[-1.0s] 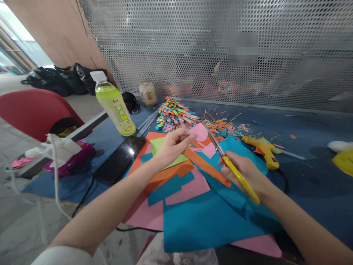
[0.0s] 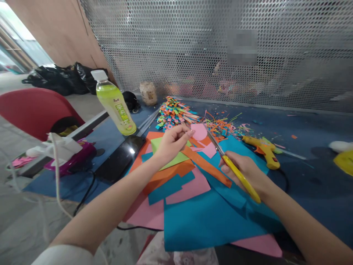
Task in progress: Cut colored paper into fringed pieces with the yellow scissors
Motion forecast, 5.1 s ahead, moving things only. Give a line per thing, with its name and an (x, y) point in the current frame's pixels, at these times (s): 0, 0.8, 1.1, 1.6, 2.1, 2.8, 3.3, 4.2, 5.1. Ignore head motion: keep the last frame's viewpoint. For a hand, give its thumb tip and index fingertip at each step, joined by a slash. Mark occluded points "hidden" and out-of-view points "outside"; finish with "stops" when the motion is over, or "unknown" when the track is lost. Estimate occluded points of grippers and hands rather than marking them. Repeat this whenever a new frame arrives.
left hand: (198, 131)/(190, 138) (195, 128)/(188, 135) (200, 137)/(190, 144) (201, 140)/(195, 147) (199, 138)/(192, 147) (200, 136)/(193, 142) (199, 134)/(192, 139) (202, 136)/(192, 141) (202, 136)/(193, 140)

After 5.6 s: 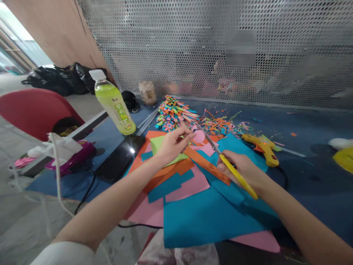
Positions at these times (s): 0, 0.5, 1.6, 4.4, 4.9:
yellow-handled scissors: (224, 158) (224, 159) (225, 158) (254, 125) (258, 130)
round pink paper piece: (199, 136) (196, 136) (197, 135) hidden (191, 154)
left hand: (199, 135)/(192, 139) (197, 132)/(191, 136) (200, 137)/(192, 144) (193, 148)/(190, 155) (198, 142)/(198, 135)
right hand: (213, 164)/(223, 168) (213, 164)/(223, 168) (216, 162)/(223, 167) (237, 119)/(243, 134) (245, 129)/(254, 139)

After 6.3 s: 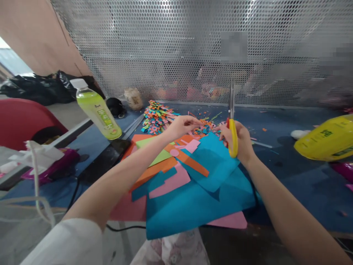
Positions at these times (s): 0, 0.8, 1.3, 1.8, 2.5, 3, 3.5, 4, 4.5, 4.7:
yellow-handled scissors: (232, 124) (211, 137) (208, 141) (206, 144) (204, 149) stops
pink paper offcut with cut-out hole: hidden (198, 150) (199, 150) (181, 122) (181, 121) (181, 125) (182, 125) (183, 125) (183, 124) (180, 126)
left hand: (199, 126)/(202, 127) (192, 146)/(193, 149) (191, 154)/(194, 155) (181, 129)/(178, 129) (182, 128)/(172, 125) (184, 130)/(173, 130) stops
right hand: (217, 124)/(222, 130) (199, 143)/(207, 140) (194, 147)/(204, 142) unknown

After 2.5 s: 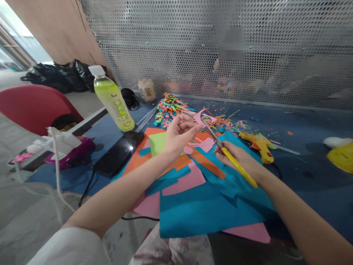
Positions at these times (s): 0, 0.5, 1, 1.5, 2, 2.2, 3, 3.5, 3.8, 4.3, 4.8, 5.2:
yellow-handled scissors: (224, 150) (224, 150) (224, 150) (224, 150) (224, 150) (224, 150) (223, 150) (224, 150) (224, 150) (222, 150) (225, 132) (226, 122)
pink paper offcut with cut-out hole: (203, 118) (203, 122) (203, 122) (205, 122) (205, 121) (201, 123) (200, 124) (201, 125) (202, 127) (201, 127) (198, 129) (182, 123)
left hand: (205, 125)/(191, 122) (207, 129)/(192, 127) (207, 129)/(193, 128) (207, 129)/(193, 128) (207, 129)/(192, 129) (207, 129)/(191, 129) (207, 130)/(191, 129) (208, 130)/(191, 130) (210, 133)/(193, 131) (209, 132)/(193, 131) (204, 134)/(191, 132) (183, 128)/(184, 122)
right hand: (213, 155)/(217, 154) (212, 154)/(217, 154) (211, 154)/(218, 156) (211, 154)/(219, 156) (210, 153)/(224, 156) (210, 154)/(225, 157) stops

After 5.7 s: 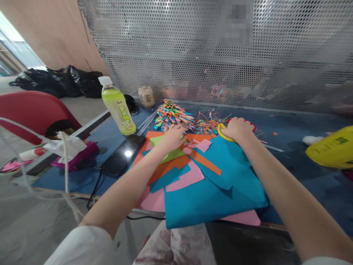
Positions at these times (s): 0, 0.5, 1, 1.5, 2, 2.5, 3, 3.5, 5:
yellow-handled scissors: (226, 127) (226, 131) (234, 128) (231, 130) (223, 134) (218, 137) (212, 145) (215, 143) (215, 149)
round pink paper piece: (188, 151) (188, 151) (188, 151) (188, 151) (188, 151) (188, 151) (188, 151) (188, 151) (187, 129)
left hand: (185, 137)/(188, 133) (193, 141)/(199, 133) (195, 132)/(200, 126) (200, 128)/(204, 126) (187, 145)/(192, 139) (191, 141)/(188, 133) (202, 154)/(200, 142) (180, 134)/(183, 135) (190, 129)/(183, 131)
right hand: (220, 126)/(234, 121) (222, 133)/(233, 130) (230, 132)/(240, 129) (227, 134)/(237, 131) (222, 138)/(229, 134) (212, 139)/(217, 134) (202, 147)/(207, 143) (204, 145)/(210, 139) (202, 150)/(212, 150)

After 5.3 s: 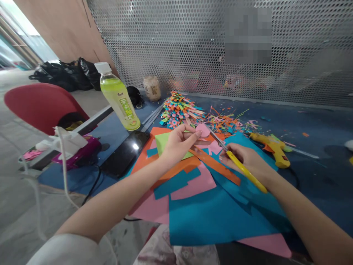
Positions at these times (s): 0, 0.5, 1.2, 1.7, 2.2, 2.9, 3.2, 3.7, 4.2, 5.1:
right hand: (216, 158)/(225, 159) (216, 157)/(226, 158) (215, 156)/(227, 157) (216, 156)/(226, 156) (216, 157)/(225, 156) (216, 156)/(228, 158) (216, 156)/(231, 158) stops

